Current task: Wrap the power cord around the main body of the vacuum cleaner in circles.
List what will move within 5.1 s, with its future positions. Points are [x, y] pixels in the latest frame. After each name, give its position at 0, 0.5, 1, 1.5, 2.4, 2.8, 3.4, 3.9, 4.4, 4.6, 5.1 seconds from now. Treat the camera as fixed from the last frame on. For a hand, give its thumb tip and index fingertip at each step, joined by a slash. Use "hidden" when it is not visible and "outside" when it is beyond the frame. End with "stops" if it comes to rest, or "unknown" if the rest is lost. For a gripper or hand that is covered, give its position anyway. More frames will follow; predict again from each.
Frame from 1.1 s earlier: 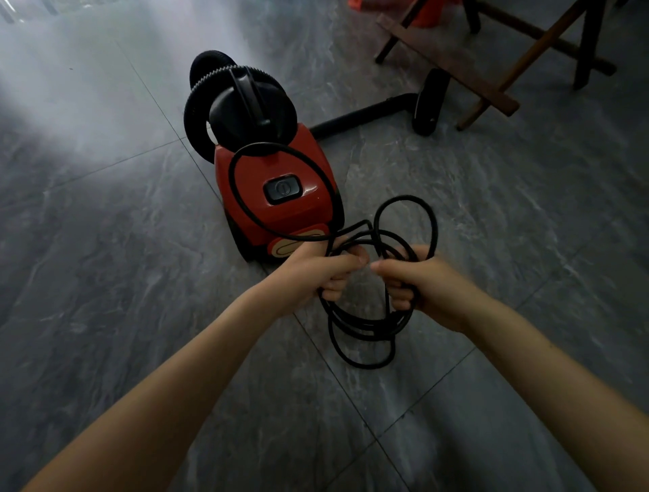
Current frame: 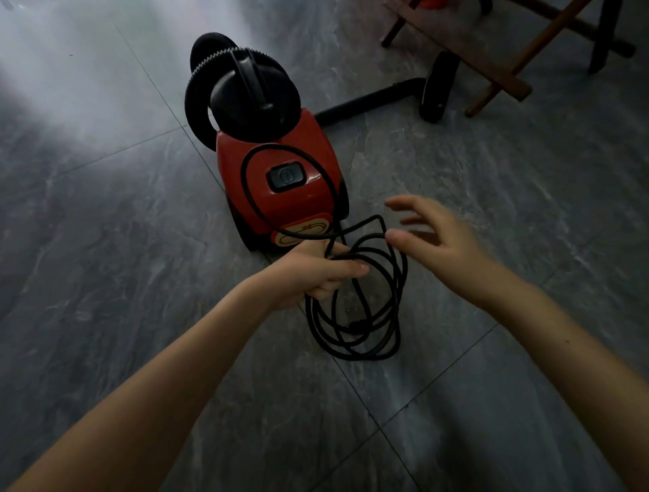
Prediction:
black power cord: [353, 289] [352, 290] [334, 279] [331, 283] [352, 251] [371, 251] [375, 265] [363, 257] [330, 248] [344, 246] [355, 268]
left hand: [369, 271]/[368, 275] [357, 272]/[352, 276] [318, 246]/[324, 246] [329, 247]/[332, 249] [345, 208]/[354, 212] [338, 187]/[370, 216] [371, 242]/[376, 260] [354, 202]/[382, 224] [348, 209]/[359, 172] [372, 230]/[391, 196] [374, 243]/[366, 261]
right hand: [383, 229]/[383, 203] [413, 211]/[415, 220] [523, 214]/[510, 225] [453, 229]/[459, 192] [413, 246]/[420, 263] [371, 266]/[374, 225] [388, 252]/[380, 255] [396, 246]/[389, 233] [403, 260]/[385, 262] [371, 278]/[371, 281] [369, 259]/[407, 254]

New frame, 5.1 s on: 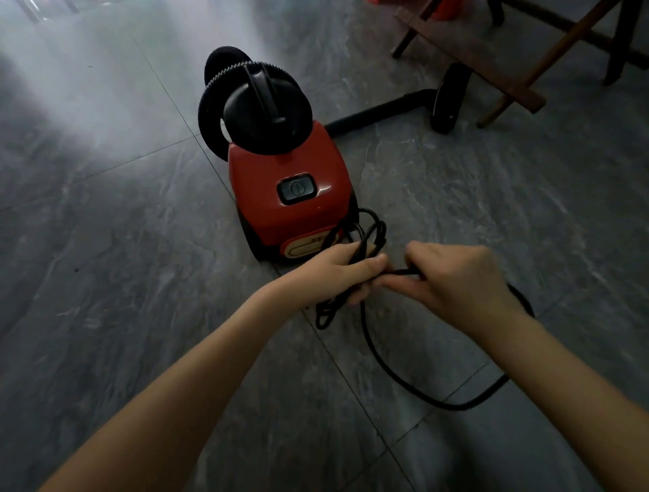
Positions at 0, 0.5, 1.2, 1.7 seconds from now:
black power cord: [365, 284] [356, 297] [335, 261] [321, 262]
left hand: [385, 258]/[377, 276] [356, 273]/[339, 286] [310, 238]/[300, 232] [277, 240]/[279, 253]
right hand: [380, 276]/[419, 271] [376, 250]/[354, 238] [351, 233]/[346, 230] [341, 227]/[340, 233]

